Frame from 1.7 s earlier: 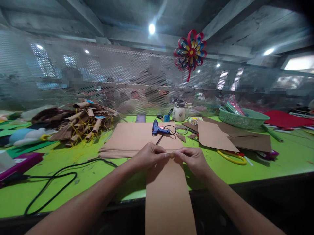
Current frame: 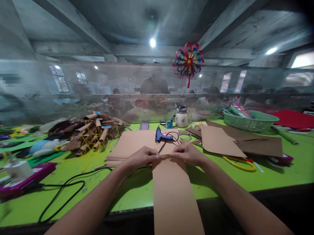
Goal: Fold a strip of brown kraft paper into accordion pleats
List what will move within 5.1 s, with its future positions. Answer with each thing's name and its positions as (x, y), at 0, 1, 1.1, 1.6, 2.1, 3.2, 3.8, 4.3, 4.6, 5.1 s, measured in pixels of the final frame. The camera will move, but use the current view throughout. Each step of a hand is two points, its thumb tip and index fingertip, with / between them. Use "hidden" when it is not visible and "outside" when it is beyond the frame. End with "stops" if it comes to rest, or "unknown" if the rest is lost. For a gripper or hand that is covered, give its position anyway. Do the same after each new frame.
long brown kraft paper strip: (174, 192) (178, 197) (178, 196) (175, 197) (175, 195) (173, 192) (175, 192) (182, 187) (179, 198) (181, 203)
left hand: (164, 156)/(155, 167) (166, 159)/(159, 167) (167, 159)/(160, 167) (168, 162)/(163, 169) (166, 160)/(160, 167) (160, 155)/(156, 160) (168, 166)/(170, 168) unknown
right hand: (170, 155)/(171, 160) (171, 157)/(173, 163) (170, 158)/(172, 163) (168, 160)/(171, 166) (169, 158)/(171, 163) (178, 153)/(175, 155) (178, 169)/(169, 164) (174, 150)/(175, 154) (170, 163)/(174, 166) (175, 167)/(174, 168)

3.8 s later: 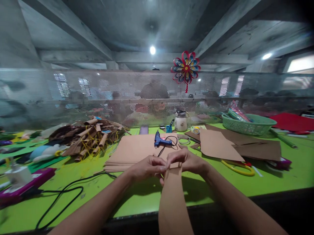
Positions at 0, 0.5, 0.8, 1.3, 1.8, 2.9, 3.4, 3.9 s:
long brown kraft paper strip: (173, 197) (180, 193) (178, 204) (180, 209) (181, 215) (183, 226) (185, 231) (180, 217)
right hand: (175, 173)/(167, 168) (172, 155)/(173, 158) (168, 167)/(172, 170) (173, 172)/(173, 173) (176, 173)/(176, 174) (181, 175)/(182, 176) (182, 180)/(182, 181) (183, 176)/(182, 180)

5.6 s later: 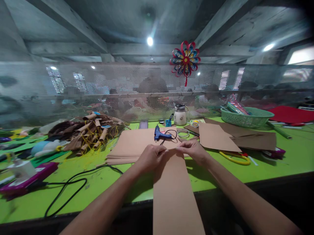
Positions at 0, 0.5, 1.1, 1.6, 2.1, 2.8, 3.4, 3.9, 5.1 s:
left hand: (168, 152)/(165, 159) (163, 153)/(163, 159) (165, 152)/(164, 156) (159, 160)/(161, 162) (167, 157)/(165, 162) (167, 153)/(164, 158) (167, 150)/(161, 158) (167, 149)/(159, 158) (166, 151)/(162, 160)
right hand: (177, 149)/(176, 151) (175, 149)/(172, 148) (176, 150)/(173, 152) (174, 153)/(171, 154) (173, 153)/(173, 157) (177, 150)/(181, 155) (179, 147)/(183, 152) (182, 145)/(180, 149) (179, 142)/(176, 143)

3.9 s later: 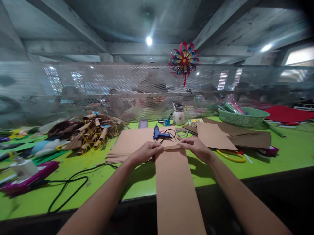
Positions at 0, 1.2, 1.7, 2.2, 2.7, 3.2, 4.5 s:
long brown kraft paper strip: (176, 187) (176, 189) (179, 206) (182, 210) (183, 212) (187, 215) (184, 218)
left hand: (165, 148)/(158, 156) (165, 150)/(161, 159) (170, 161)/(168, 164) (168, 164)/(170, 167) (170, 165)/(170, 168) (172, 167)/(169, 169) (166, 163)/(164, 165)
right hand: (180, 144)/(178, 148) (178, 141)/(175, 142) (170, 161)/(169, 164) (178, 164)/(178, 167) (175, 164)/(175, 167) (178, 165)/(178, 167) (177, 163)/(178, 163)

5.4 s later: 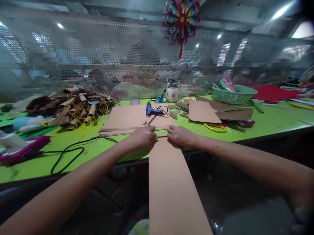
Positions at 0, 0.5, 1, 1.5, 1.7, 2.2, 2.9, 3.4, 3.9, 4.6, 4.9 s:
long brown kraft paper strip: (172, 181) (169, 173) (170, 165) (170, 161) (168, 161) (168, 159) (169, 159) (167, 159) (168, 159) (169, 158) (170, 158)
left hand: (158, 137)/(152, 140) (165, 131)/(154, 136) (165, 130)/(160, 136) (165, 132)/(162, 136) (165, 132)/(162, 136) (163, 131)/(162, 134) (164, 130)/(162, 135) (163, 129)/(160, 134) (162, 131)/(157, 136) stops
right hand: (169, 138)/(171, 137) (171, 134)/(169, 135) (166, 129)/(167, 132) (167, 129)/(167, 131) (168, 131)/(166, 130) (170, 130)/(170, 133) (172, 127)/(170, 133) (163, 129)/(164, 134) (165, 130)/(170, 136) (167, 128)/(167, 132) (167, 129)/(169, 134)

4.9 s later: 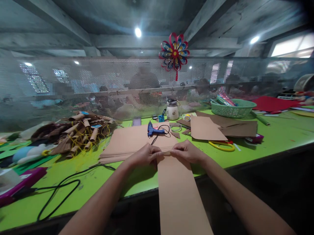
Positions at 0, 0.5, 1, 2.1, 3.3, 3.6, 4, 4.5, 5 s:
long brown kraft paper strip: (179, 190) (173, 190) (171, 190) (149, 188) (169, 209) (172, 209) (172, 208) (173, 210) (173, 212)
left hand: (165, 153)/(160, 163) (163, 152)/(157, 160) (160, 151)/(154, 159) (162, 154)/(164, 154) (159, 157)/(162, 160) (160, 158)/(162, 161) (160, 159)/(160, 161) (160, 161)/(161, 164) (164, 157)/(159, 163)
right hand: (171, 152)/(174, 158) (172, 151)/(174, 156) (173, 149)/(176, 154) (167, 142)/(165, 144) (169, 159)/(170, 159) (169, 158)/(169, 158) (172, 157)/(171, 159) (174, 159)/(174, 160) (174, 161)/(175, 162)

